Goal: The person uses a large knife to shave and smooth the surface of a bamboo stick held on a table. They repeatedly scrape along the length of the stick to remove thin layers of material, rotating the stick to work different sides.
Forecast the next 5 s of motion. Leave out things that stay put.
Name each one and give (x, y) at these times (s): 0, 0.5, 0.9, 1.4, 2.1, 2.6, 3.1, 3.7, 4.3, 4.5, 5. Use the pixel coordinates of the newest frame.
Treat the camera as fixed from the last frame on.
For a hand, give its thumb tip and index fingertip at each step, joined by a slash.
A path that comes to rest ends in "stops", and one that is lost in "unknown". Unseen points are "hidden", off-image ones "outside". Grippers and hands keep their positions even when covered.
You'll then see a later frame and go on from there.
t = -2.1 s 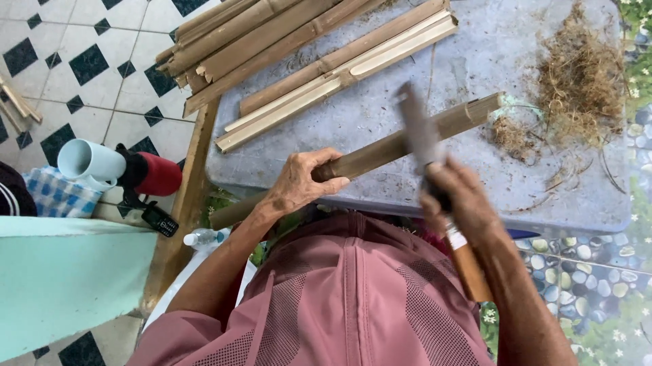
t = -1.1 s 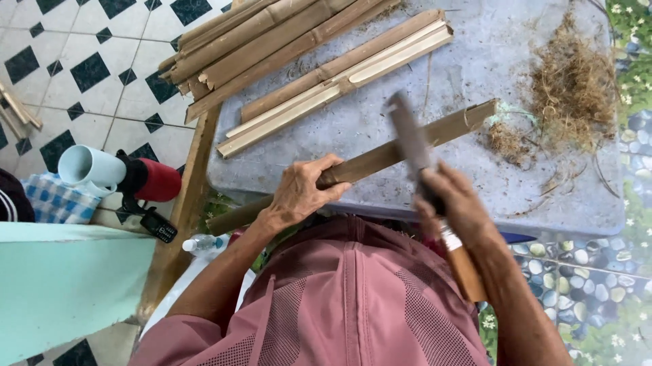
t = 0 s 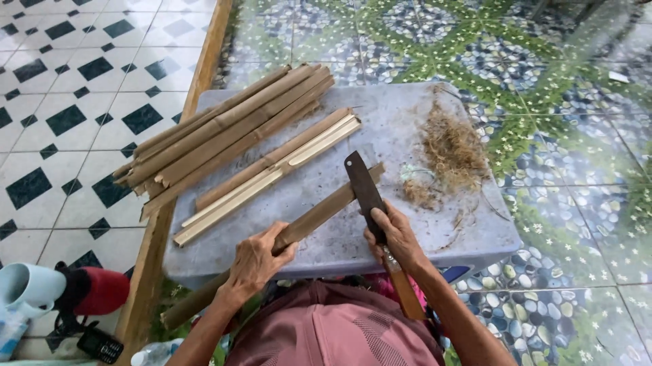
large knife with wooden handle: (380, 234) (381, 235) (379, 234) (380, 234) (380, 235) (380, 234) (371, 242) (364, 243) (368, 246) (371, 242) (387, 239)
right hand: (373, 209)/(366, 211) (372, 211)/(364, 211) (372, 212)/(362, 204) (372, 211)/(363, 212) (372, 211)/(363, 213) (372, 211)/(363, 211) (362, 219)/(353, 212) (350, 219)/(347, 209) (354, 221)/(349, 219) (361, 217)/(356, 211) (373, 213)/(363, 211)

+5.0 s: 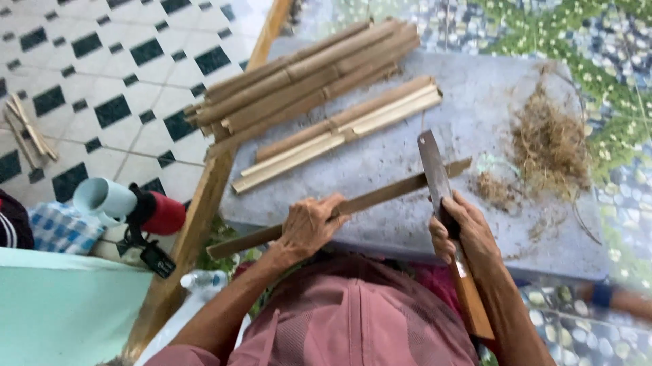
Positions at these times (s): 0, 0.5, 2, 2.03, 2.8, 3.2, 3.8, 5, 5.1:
large knife with wooden handle: (452, 232) (431, 243) (460, 236) (461, 236) (427, 238) (448, 233) (453, 232) (446, 231) (460, 227)
split bamboo stick: (343, 208) (347, 205) (357, 211) (357, 212) (368, 204) (366, 209) (366, 207) (370, 199) (371, 200)
left hand: (348, 213)/(341, 210) (348, 217)/(341, 206) (350, 232)/(343, 220) (349, 231)/(342, 220) (353, 219)/(349, 213) (355, 222)/(350, 216) (355, 218)/(351, 210) (349, 223)/(347, 203) (349, 224)/(347, 202)
right hand: (443, 201)/(431, 196) (424, 211)/(409, 203) (457, 200)/(451, 186) (458, 200)/(452, 187) (417, 214)/(420, 182) (444, 207)/(446, 180) (446, 207)/(448, 179) (441, 210)/(443, 178) (456, 206)/(456, 177)

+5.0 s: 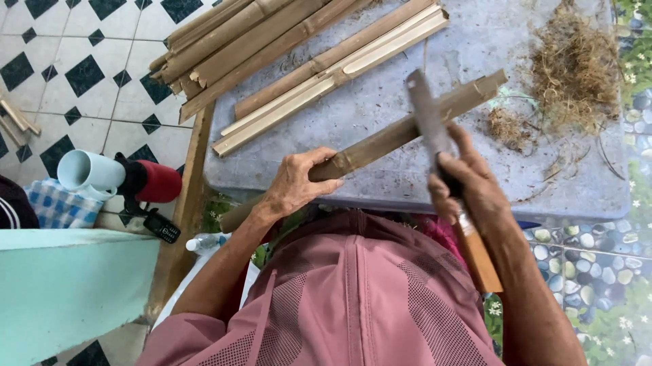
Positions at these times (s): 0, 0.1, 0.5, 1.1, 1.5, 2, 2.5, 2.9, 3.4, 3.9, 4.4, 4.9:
large knife with wooden handle: (450, 181) (466, 175) (467, 174) (471, 172) (421, 191) (440, 181) (393, 211) (398, 199) (441, 181) (443, 189) (416, 214) (408, 208)
split bamboo stick: (364, 151) (366, 152) (363, 155) (360, 155) (371, 150) (413, 132) (403, 132) (406, 136) (382, 156) (385, 154) (385, 150) (381, 148)
left hand: (342, 181)/(338, 158) (342, 182)/(339, 158) (345, 183)/(340, 158) (342, 171)/(338, 152) (343, 174)/(339, 154) (338, 180)/(328, 163) (337, 174)/(327, 165) (336, 177)/(330, 167) (339, 208)/(364, 178) (340, 187)/(359, 178) (333, 187)/(350, 177) (328, 183)/(348, 176)
right hand: (444, 158)/(446, 120) (462, 153)/(461, 118) (464, 146)/(474, 111) (462, 152)/(456, 129) (411, 171)/(414, 139) (439, 160)/(442, 126) (380, 190)/(367, 190) (380, 176)/(385, 216) (431, 149)/(415, 151) (429, 156)/(417, 157) (393, 180)/(380, 185) (388, 176)/(377, 182)

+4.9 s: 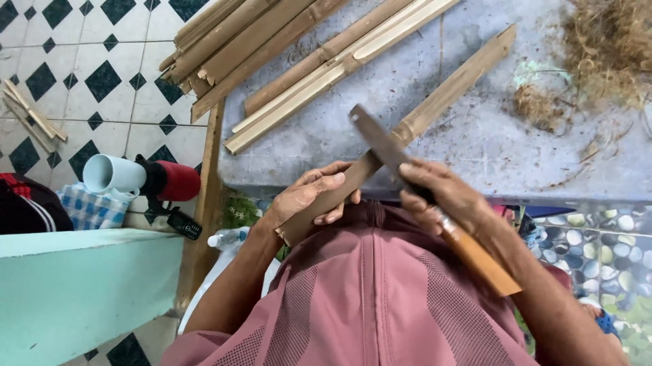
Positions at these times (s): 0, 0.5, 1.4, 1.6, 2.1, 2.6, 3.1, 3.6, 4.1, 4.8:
large knife with wooden handle: (429, 200) (434, 196) (439, 198) (445, 189) (462, 176) (454, 185) (478, 164) (483, 166) (485, 162) (468, 187)
split bamboo stick: (397, 137) (396, 137) (396, 138) (395, 138) (397, 137) (396, 137) (400, 134) (418, 111) (423, 102) (395, 136)
left hand: (343, 177)/(363, 169) (342, 176)/(360, 168) (344, 182)/(361, 166) (344, 182)/(361, 167) (343, 181)/(360, 166) (342, 181)/(359, 165) (347, 184)/(364, 163) (407, 134)/(377, 115) (415, 120)/(409, 102) (381, 156)/(368, 153)
right hand: (406, 167)/(395, 174) (406, 161)/(403, 175) (414, 165)/(404, 172) (422, 154)/(413, 160) (442, 137)/(438, 148) (430, 149)/(418, 157) (459, 123)/(450, 133) (462, 122)/(452, 133) (470, 119)/(452, 121) (449, 150)/(441, 115)

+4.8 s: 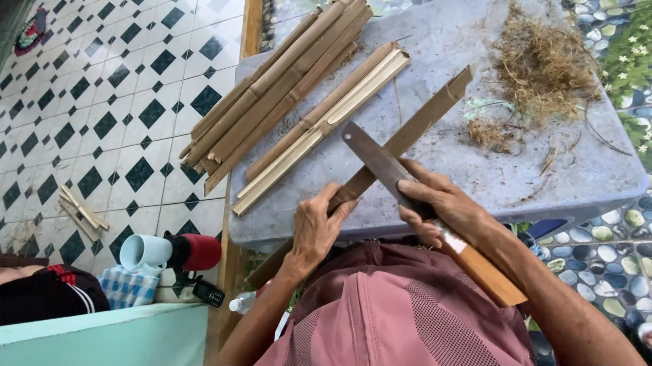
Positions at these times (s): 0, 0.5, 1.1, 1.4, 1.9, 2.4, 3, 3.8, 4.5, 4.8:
large knife with wooden handle: (428, 212) (408, 239) (436, 212) (455, 199) (407, 237) (413, 228) (407, 233) (428, 209) (453, 189) (420, 220)
split bamboo stick: (362, 180) (354, 183) (356, 195) (349, 194) (361, 190) (363, 194) (358, 197) (350, 198) (348, 203) (353, 197)
left hand: (353, 198)/(343, 197) (343, 210)/(333, 207) (341, 218)/(334, 216) (337, 217)/(332, 213) (341, 218)/(338, 215) (337, 223)/(343, 225) (337, 227)/(342, 233) (318, 218)/(334, 200) stops
right hand: (400, 184)/(395, 157) (380, 209)/(364, 208) (410, 186)/(406, 186) (433, 164)/(428, 181) (384, 215)/(376, 212) (396, 206)/(387, 221) (384, 214)/(370, 221) (409, 189)/(410, 181) (447, 167)/(429, 157) (402, 202)/(400, 198)

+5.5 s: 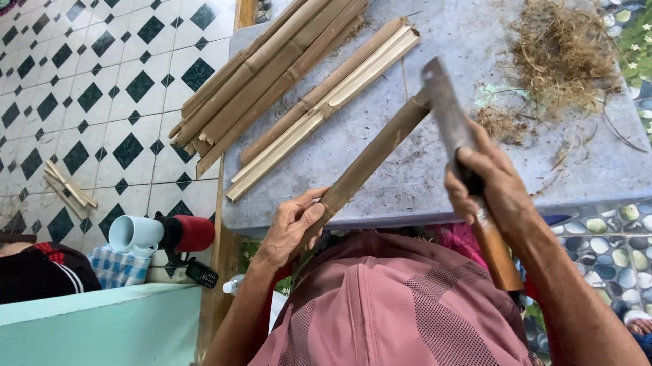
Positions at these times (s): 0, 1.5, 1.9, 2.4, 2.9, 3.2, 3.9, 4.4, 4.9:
large knife with wooden handle: (469, 177) (394, 232) (400, 227) (421, 212) (491, 178) (426, 217) (483, 180) (392, 240) (447, 200)
split bamboo stick: (348, 183) (358, 182) (358, 183) (362, 179) (356, 182) (356, 177) (348, 185) (361, 182) (349, 186)
left hand: (322, 208)/(331, 189) (340, 202)/(331, 187) (342, 203)/(333, 186) (340, 204)/(331, 185) (338, 204)/(328, 184) (336, 199)/(329, 181) (335, 199)/(329, 184) (333, 198)/(330, 196) (325, 196)/(323, 197)
right hand: (462, 154)/(455, 118) (381, 215)/(376, 176) (382, 208)/(370, 174) (405, 193)/(393, 159) (482, 150)/(477, 129) (407, 192)/(405, 155) (476, 153)/(468, 125) (372, 224)/(357, 209) (434, 174)/(429, 172)

